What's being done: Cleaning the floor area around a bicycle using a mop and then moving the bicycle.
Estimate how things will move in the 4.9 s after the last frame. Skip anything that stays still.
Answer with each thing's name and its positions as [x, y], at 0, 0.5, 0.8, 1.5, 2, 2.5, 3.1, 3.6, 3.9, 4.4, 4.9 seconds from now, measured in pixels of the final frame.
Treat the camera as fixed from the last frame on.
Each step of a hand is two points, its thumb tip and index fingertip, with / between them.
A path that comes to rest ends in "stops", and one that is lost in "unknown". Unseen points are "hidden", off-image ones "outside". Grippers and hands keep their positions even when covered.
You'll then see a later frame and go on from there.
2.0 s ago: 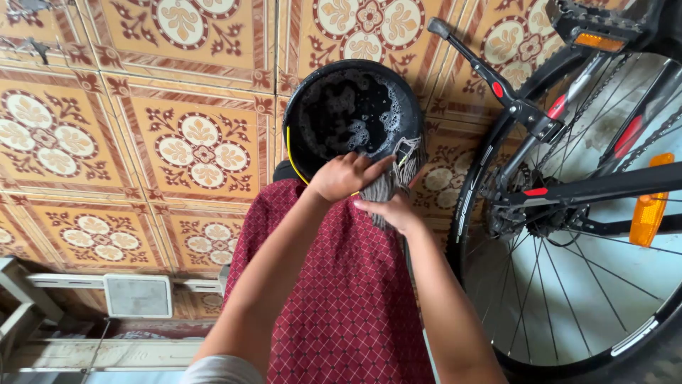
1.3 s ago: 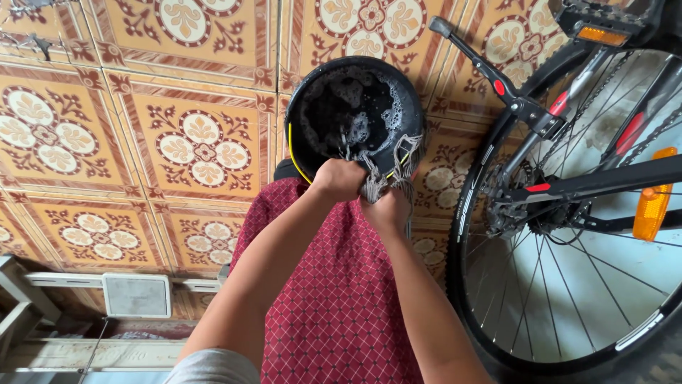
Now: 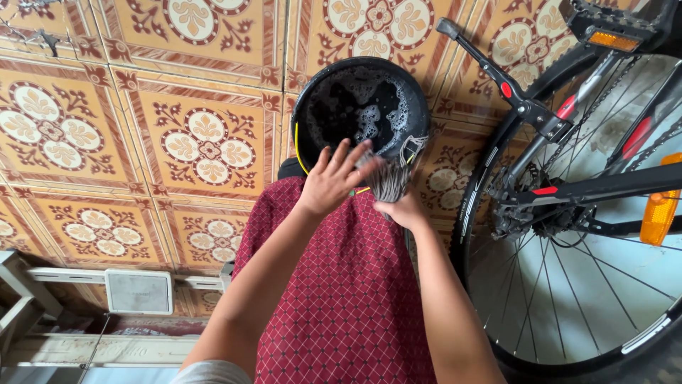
grey string mop: [391, 179] [395, 193] [399, 193] [378, 183] [373, 182] [369, 184] [382, 187] [382, 190] [381, 187] [372, 190] [374, 184]
left hand: [352, 171]/[378, 156] [387, 190]/[425, 204] [398, 198]/[425, 199] [362, 177]/[358, 175] [355, 191]/[356, 184] [353, 193]/[351, 186] [358, 180]/[367, 169] [364, 191]/[381, 186] [361, 187]/[358, 188] [350, 204]/[349, 198] [349, 207]/[345, 204]
right hand: [376, 204]/[380, 186] [377, 217]/[381, 203] [381, 220]/[385, 198] [362, 194]/[371, 197] [361, 187]/[367, 191] [361, 190]/[368, 189] [350, 212]/[358, 183] [358, 217]/[360, 206] [358, 203]/[363, 202] [356, 197]/[362, 202] [350, 198]/[360, 191]

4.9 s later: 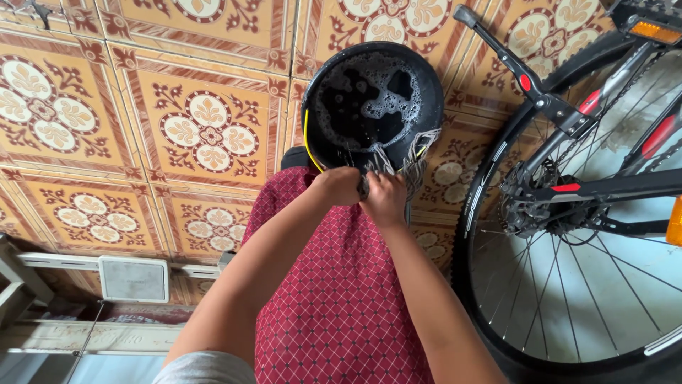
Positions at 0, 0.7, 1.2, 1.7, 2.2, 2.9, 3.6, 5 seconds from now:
grey string mop: [382, 171] [394, 172] [391, 175] [388, 178] [416, 179] [426, 114] stops
black bucket with yellow handle: [372, 107] [372, 107] [372, 107] [372, 107] [372, 107] [375, 112] [371, 119] [263, 137]
left hand: [354, 193]/[350, 191] [373, 168]/[400, 155] [381, 174]/[379, 169] [369, 185]/[369, 181] [399, 184]/[409, 160] [332, 193]/[338, 186] [341, 194]/[337, 195] [279, 220]/[258, 214]
right hand: [357, 184]/[367, 177] [369, 186]/[376, 173] [369, 187]/[377, 191] [376, 187]/[382, 187] [410, 183]/[425, 173] [396, 181]/[399, 169] [349, 216]/[358, 211] [352, 160]/[353, 134]

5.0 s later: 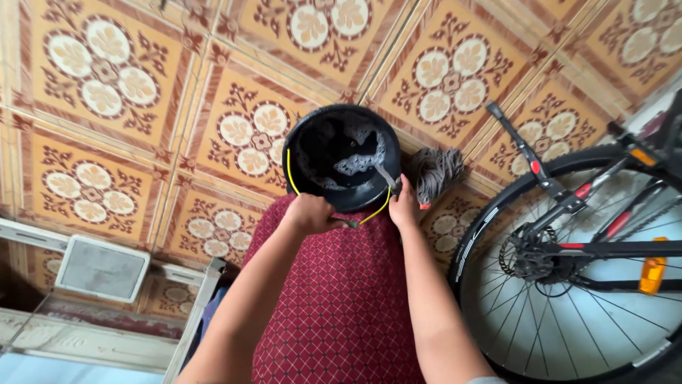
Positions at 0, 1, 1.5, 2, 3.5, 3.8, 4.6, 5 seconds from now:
black bucket with yellow handle: [342, 157] [344, 158] [336, 158] [342, 178] [353, 159] [349, 152] stops
left hand: [347, 229]/[322, 221] [343, 229]/[317, 225] [351, 198]/[336, 207] [356, 218]/[339, 229] [345, 135]/[355, 109] [368, 161]/[376, 153] [397, 181]/[402, 168] [398, 180]/[386, 178]
right hand: [397, 193]/[405, 173] [397, 209]/[396, 190] [349, 216]/[353, 210] [355, 235]/[359, 231] [423, 156]/[421, 146] [406, 193]/[410, 175] [424, 161]/[423, 163] [468, 165]/[464, 165]

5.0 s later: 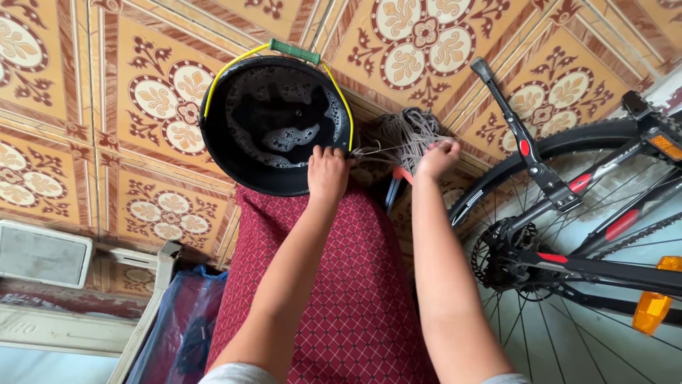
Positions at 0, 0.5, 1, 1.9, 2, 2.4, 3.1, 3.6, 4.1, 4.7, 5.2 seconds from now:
grey string mop: [416, 139] [410, 138] [410, 137] [405, 124] [409, 124] [409, 124] [409, 124] [409, 124] [409, 124] hidden hidden
black bucket with yellow handle: [277, 126] [273, 126] [274, 127] [274, 127] [273, 128] [270, 127] [253, 126] [168, 171] hidden hidden hidden
left hand: [353, 161]/[338, 158] [375, 175]/[374, 167] [345, 158]/[350, 145] [347, 161]/[341, 147] [347, 162]/[341, 149] [261, 107]/[265, 65] [262, 184]/[257, 180] [216, 220]/[209, 212] outside unknown
right hand: [448, 139]/[443, 139] [380, 159]/[372, 157] [370, 171]/[365, 154] [404, 121]/[408, 108] [384, 133]/[386, 121] [331, 125]/[344, 97] [279, 191]/[289, 192] [233, 229]/[239, 217] outside unknown

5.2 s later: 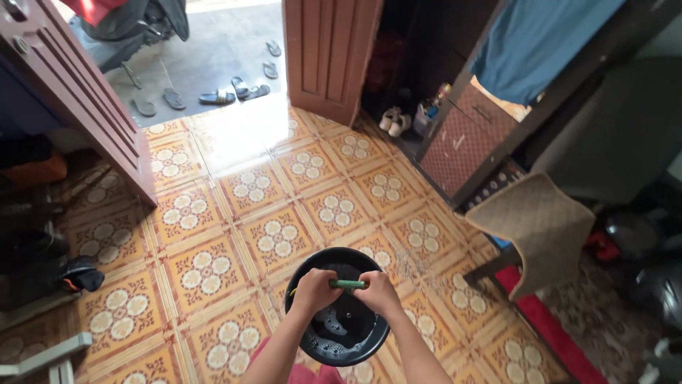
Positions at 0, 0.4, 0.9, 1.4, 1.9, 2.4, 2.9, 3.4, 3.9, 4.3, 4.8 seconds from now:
black bucket with yellow handle: [341, 306] [321, 231] [303, 161] [298, 113] [273, 85] [255, 67] [253, 42] [244, 21] [240, 13] [248, 22] [259, 47]
left hand: [340, 288]/[332, 288] [325, 205]/[319, 205] [307, 142]/[303, 142] [295, 99]/[290, 101] [276, 76]/[274, 76] [259, 64]/[256, 64] [253, 43]/[250, 44] [245, 20]/[243, 21] [242, 14]/[242, 15] [247, 27]/[247, 28] [255, 53]/[257, 54]
right hand: [355, 290]/[360, 289] [338, 208]/[345, 209] [320, 144]/[325, 146] [306, 99]/[310, 99] [287, 77]/[291, 79] [268, 63]/[273, 65] [261, 40]/[264, 42] [253, 20]/[256, 22] [249, 11]/[252, 13] [252, 21]/[254, 23] [260, 44]/[263, 46]

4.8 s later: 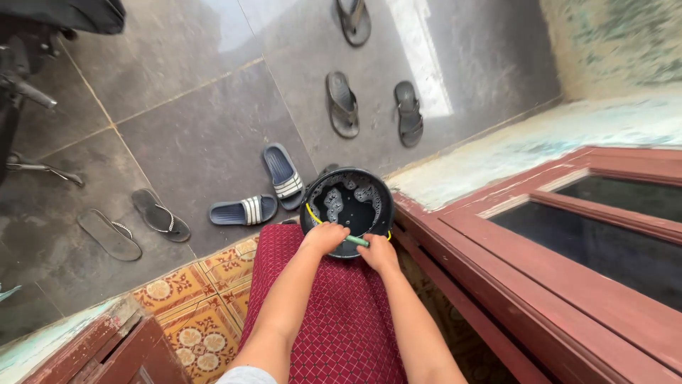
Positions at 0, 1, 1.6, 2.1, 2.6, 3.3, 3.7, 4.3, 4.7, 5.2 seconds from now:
black bucket with yellow handle: [347, 211] [349, 225] [348, 217] [344, 218] [345, 214] [342, 216] [345, 225] [334, 214] [320, 176] [316, 166]
navy slide with white stripes: [283, 175] [283, 175] [283, 175] [283, 175] [281, 179] [175, 156] stops
black strappy sandal: [327, 171] [327, 171] [327, 171] [327, 171] [327, 190] [209, 161] stops
left hand: [339, 238]/[343, 234] [339, 254]/[342, 252] [328, 220]/[333, 214] [312, 199]/[318, 191] [309, 203]/[307, 201] [265, 209]/[266, 202] [326, 203]/[322, 202] [301, 200]/[304, 187] [285, 163]/[289, 144] [280, 159]/[282, 138]
right hand: [358, 248]/[361, 241] [355, 263]/[361, 264] [350, 226]/[355, 218] [351, 188]/[354, 183] [355, 188]/[357, 193] [353, 191]/[361, 179] [369, 242]/[392, 236] [372, 232]/[379, 229] [358, 191]/[364, 188] [355, 181]/[361, 175]

